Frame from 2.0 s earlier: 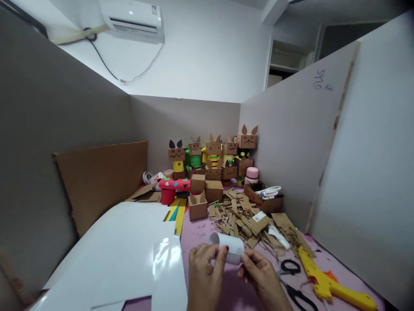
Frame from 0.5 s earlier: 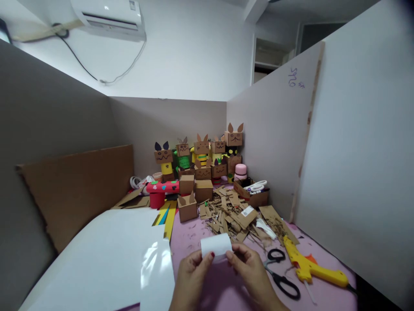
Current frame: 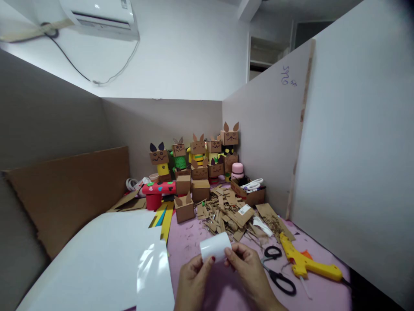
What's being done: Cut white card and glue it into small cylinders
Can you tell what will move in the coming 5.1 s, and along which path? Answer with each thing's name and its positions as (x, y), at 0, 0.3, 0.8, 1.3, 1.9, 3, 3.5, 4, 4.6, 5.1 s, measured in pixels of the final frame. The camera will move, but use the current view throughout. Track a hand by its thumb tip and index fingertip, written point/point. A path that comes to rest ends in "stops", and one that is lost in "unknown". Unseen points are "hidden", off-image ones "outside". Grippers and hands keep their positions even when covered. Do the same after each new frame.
white card strip: (215, 247) (216, 248) (214, 250) (214, 251) (216, 255) (216, 247) (214, 249) (212, 253) (213, 261) (214, 262)
left hand: (217, 256)/(221, 257) (216, 256)/(220, 255) (214, 256)/(218, 258) (208, 261)/(210, 265) (207, 258)/(206, 268) (213, 254)/(215, 252) (213, 253)/(215, 248) (213, 253)/(215, 251) (210, 257)/(205, 245) (213, 260)/(211, 248)
right hand: (224, 247)/(225, 259) (227, 246)/(230, 255) (227, 248)/(228, 257) (227, 249)/(228, 254) (227, 247)/(228, 254) (228, 247)/(226, 252) (228, 248)/(226, 252) (224, 249)/(226, 258) (224, 254)/(226, 260) (223, 260)/(223, 258)

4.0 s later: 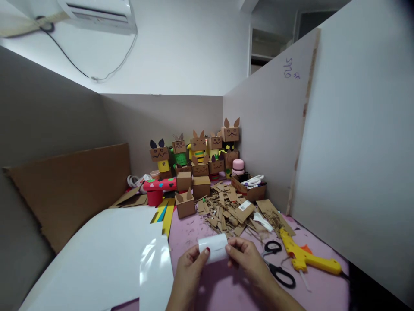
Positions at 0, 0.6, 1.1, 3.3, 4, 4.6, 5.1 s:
left hand: (213, 247)/(215, 246) (211, 252)/(206, 240) (214, 254)/(212, 243) (198, 257)/(199, 252) (211, 252)/(213, 262) (197, 258)/(200, 254) (204, 259)/(199, 258)
right hand: (224, 244)/(226, 252) (224, 248)/(226, 254) (223, 255)/(223, 252) (232, 244)/(232, 244) (223, 254)/(222, 261) (241, 239)/(237, 239) (238, 242)/(234, 245)

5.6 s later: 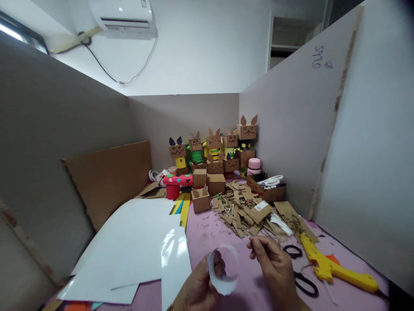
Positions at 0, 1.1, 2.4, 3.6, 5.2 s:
white card strip: (223, 269) (233, 246) (226, 244) (238, 310) hidden
yellow hot glue gun: (327, 267) (327, 267) (327, 267) (327, 267) (340, 246)
left hand: (226, 256)/(219, 259) (229, 255)/(232, 248) (220, 243)/(216, 233) (221, 278)/(222, 267) unknown
right hand: (254, 242)/(250, 245) (243, 239)/(244, 248) (238, 245)/(239, 252) outside/(228, 300) (342, 256)/(329, 245)

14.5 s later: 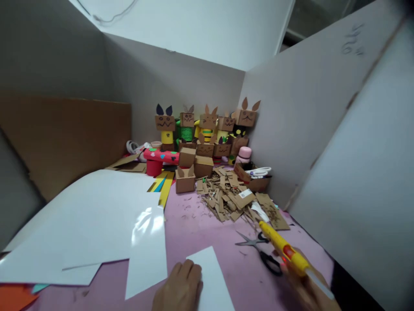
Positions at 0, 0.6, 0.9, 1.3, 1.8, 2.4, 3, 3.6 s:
yellow hot glue gun: (286, 251) (293, 243) (293, 251) (299, 257) stops
right hand: (287, 266)/(283, 251) (303, 255)/(292, 241) (310, 258)/(297, 237) (238, 281)/(229, 280) (220, 274)/(209, 265) (217, 250)/(215, 253) (217, 250)/(216, 251) (232, 213)/(232, 209)

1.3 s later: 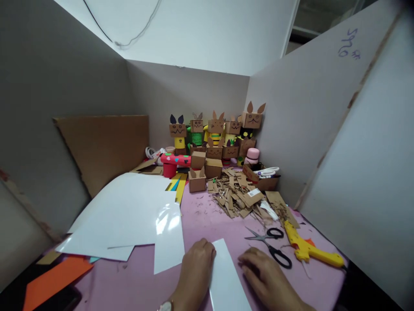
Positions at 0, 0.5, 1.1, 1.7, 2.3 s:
white card strip: (226, 278) (224, 278) (226, 273) (226, 271) (225, 268)
left hand: (210, 249)/(215, 259) (212, 248)/(216, 256) (214, 258)/(216, 264) stops
right hand: (246, 266)/(238, 265) (230, 260)/(220, 252) (227, 240)/(225, 243) (227, 240)/(226, 241) (240, 208)/(240, 205)

